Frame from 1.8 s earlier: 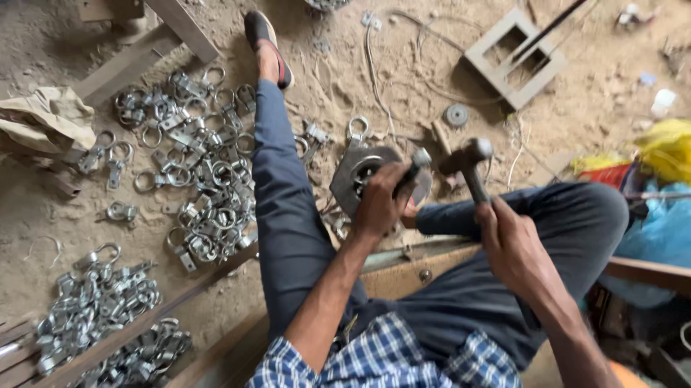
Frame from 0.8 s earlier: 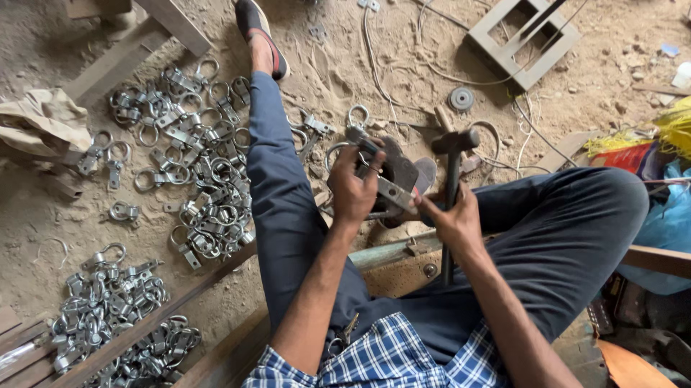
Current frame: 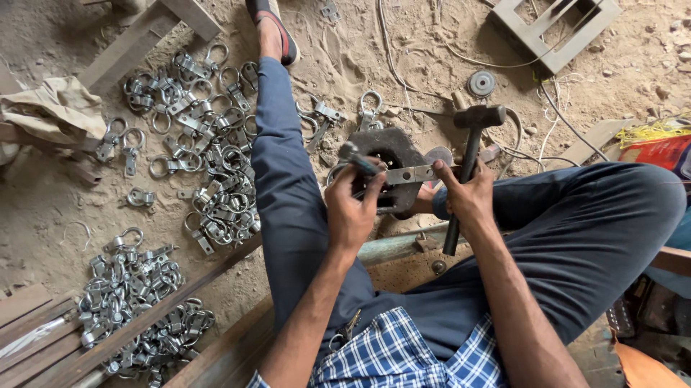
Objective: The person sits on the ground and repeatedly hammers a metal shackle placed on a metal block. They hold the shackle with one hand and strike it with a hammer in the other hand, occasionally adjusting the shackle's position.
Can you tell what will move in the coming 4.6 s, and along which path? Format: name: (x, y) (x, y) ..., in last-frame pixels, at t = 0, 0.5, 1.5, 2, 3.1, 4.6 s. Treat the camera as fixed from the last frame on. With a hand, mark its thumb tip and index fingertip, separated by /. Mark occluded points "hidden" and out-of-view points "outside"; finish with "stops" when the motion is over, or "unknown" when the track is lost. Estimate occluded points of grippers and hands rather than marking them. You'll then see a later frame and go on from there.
black-handled hammer: (470, 157) (469, 154) (478, 161) (488, 180) (466, 186) (501, 217)
steel punch: (360, 161) (395, 157) (417, 163) (415, 169) (418, 165) (420, 159)
metal shackle with ring and strap: (389, 176) (376, 177) (371, 178) (367, 177) (369, 174) (371, 169)
left hand: (383, 175)/(378, 166) (416, 168)/(410, 158) (427, 173)/(420, 164) (425, 174)/(420, 154) stops
right hand: (438, 163)/(453, 165) (435, 162)/(454, 163) (438, 170)/(461, 172) (491, 209)/(490, 209) (472, 225)/(488, 201) (499, 227)/(486, 241)

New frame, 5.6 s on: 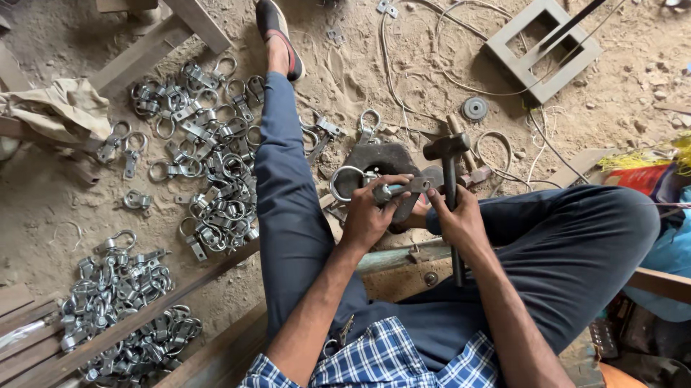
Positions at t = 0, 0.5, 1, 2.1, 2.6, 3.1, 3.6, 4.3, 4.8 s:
black-handled hammer: (449, 185) (449, 185) (458, 183) (502, 194) (454, 191) (455, 177) (453, 174) (451, 176) (446, 183)
steel punch: (389, 193) (405, 193) (412, 196) (399, 187) (293, 184) (300, 179) (306, 177) (376, 200) (384, 213)
left hand: (409, 194)/(409, 179) (416, 195)/(415, 179) (413, 198)/(418, 178) (411, 194)/(407, 180) (322, 182)/(315, 188) (326, 186)/(319, 189) (326, 193)/(321, 191) (399, 198)/(396, 187) (405, 204)/(398, 190)
right hand: (428, 191)/(436, 201) (428, 191)/(436, 203) (442, 184)/(444, 199) (496, 206)/(478, 215) (438, 187)/(443, 201) (444, 183)/(441, 187) (429, 183)/(438, 188) (427, 185)/(434, 192) (423, 201)/(435, 198)

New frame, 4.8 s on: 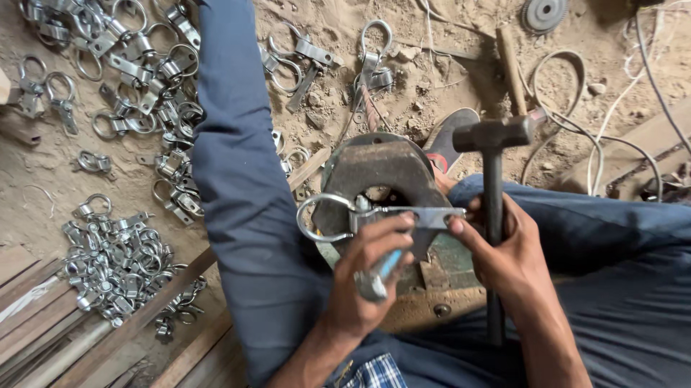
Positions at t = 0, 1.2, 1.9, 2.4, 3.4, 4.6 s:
black-handled hammer: (492, 194) (492, 213) (500, 215) (538, 250) hidden outside
steel punch: (379, 275) (425, 280) (424, 291) (415, 263) (417, 223) (372, 245)
metal shackle with ring and strap: (369, 219) (366, 267) (361, 239) (352, 256) (342, 212) (348, 246)
left hand: (415, 255)/(405, 235) (440, 292)/(429, 288) (433, 276)/(430, 252) (423, 268)/(425, 249) (424, 234)/(422, 208) (405, 259)/(403, 237)
right hand: (449, 222)/(470, 212) (459, 273)/(471, 243) (450, 246)/(477, 233) (565, 253)/(511, 269) outside outside

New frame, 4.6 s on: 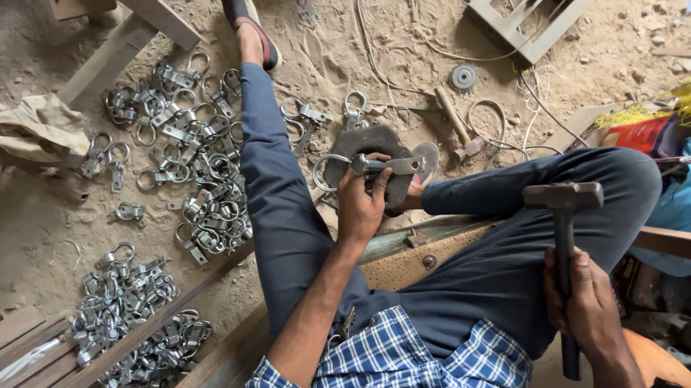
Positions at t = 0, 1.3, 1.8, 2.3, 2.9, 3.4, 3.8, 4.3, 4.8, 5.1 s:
black-handled hammer: (564, 246) (516, 222) (476, 199) (553, 247) (556, 243) (508, 219) outside (500, 229) (477, 195) (519, 234)
steel punch: (369, 166) (400, 169) (405, 173) (377, 159) (378, 159) (399, 160) (408, 162) (418, 159) (422, 159) (412, 160)
metal shackle with ring and strap: (354, 169) (352, 169) (352, 171) (356, 162) (358, 159) (352, 159) (356, 160) (366, 158) stops
left hand: (391, 168)/(388, 160) (407, 173)/(403, 156) (411, 175)/(407, 153) (395, 165)/(393, 156) (396, 162)/(393, 154) (405, 167)/(400, 150) (408, 172)/(407, 151) (416, 171)/(413, 148) (417, 165)/(417, 144) (417, 168)/(408, 154)
right hand: (583, 248)/(544, 260) (518, 244)/(512, 260) (449, 221)/(466, 218) (568, 259)/(536, 271) (575, 248)/(539, 262) (511, 239)/(502, 252) (502, 230)/(507, 224) (503, 251)/(499, 266) (475, 233)/(476, 220) (529, 256)/(507, 262)

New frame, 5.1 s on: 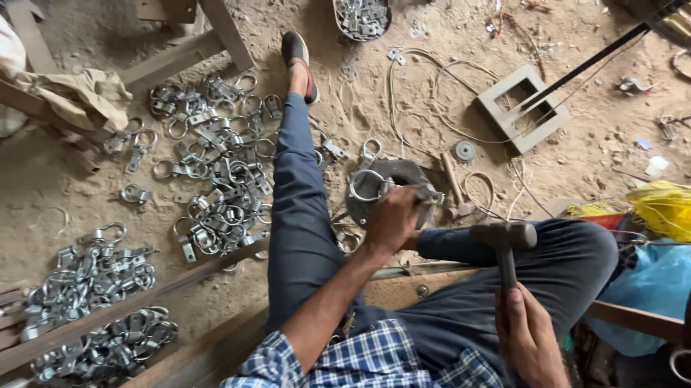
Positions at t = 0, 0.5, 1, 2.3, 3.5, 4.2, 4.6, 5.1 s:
black-handled hammer: (506, 269) (525, 272) (525, 271) (525, 267) (574, 189) (506, 264) (502, 258) (489, 256)
steel punch: (423, 195) (327, 170) (460, 158) (349, 186) (376, 185) (342, 183) (349, 184) (364, 185)
metal shackle with ring and strap: (385, 189) (385, 188) (398, 184) stops
left hand: (428, 202)/(421, 190) (352, 182)/(336, 184) (443, 166)/(441, 165) (366, 193)/(361, 186) (377, 195)/(370, 178) (358, 189)/(357, 179) (365, 190)/(364, 181) (374, 194)/(369, 183)
right hand: (514, 289)/(493, 294) (529, 284)/(504, 294) (530, 287)/(506, 296) (534, 278)/(508, 292) (532, 242)/(525, 228) (513, 278)/(490, 288) (510, 270)/(487, 283) (495, 271)/(476, 285)

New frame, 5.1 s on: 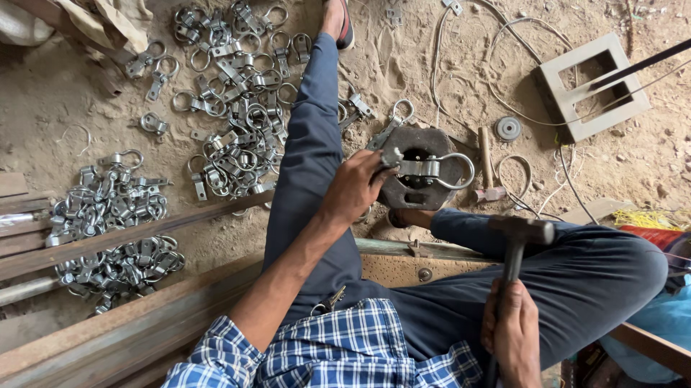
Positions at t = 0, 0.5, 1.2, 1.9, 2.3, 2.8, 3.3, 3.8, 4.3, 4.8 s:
black-handled hammer: (513, 264) (537, 177) (507, 271) (511, 260) (499, 262) (675, 189) (487, 244) (505, 264) (498, 261) (468, 221)
steel punch: (388, 161) (398, 164) (369, 155) (374, 157) (394, 166) (400, 166) (390, 165) (370, 159) (383, 161) (404, 169)
left hand: (397, 173)/(394, 159) (401, 170)/(397, 149) (383, 162)/(387, 152) (391, 166)/(391, 156) (400, 177)/(400, 158) (399, 175)/(399, 155) (396, 172)/(394, 157) (385, 165)/(386, 157) (395, 172)/(395, 157) (401, 179)/(401, 155)
right hand: (516, 283)/(490, 292) (515, 224)/(504, 239) (515, 298)/(492, 293) (516, 277)/(487, 285) (504, 277)/(480, 288) (516, 249)/(494, 256) (493, 269)/(474, 273) (523, 277)/(484, 283) (519, 274)/(477, 282) (475, 249)/(469, 262)

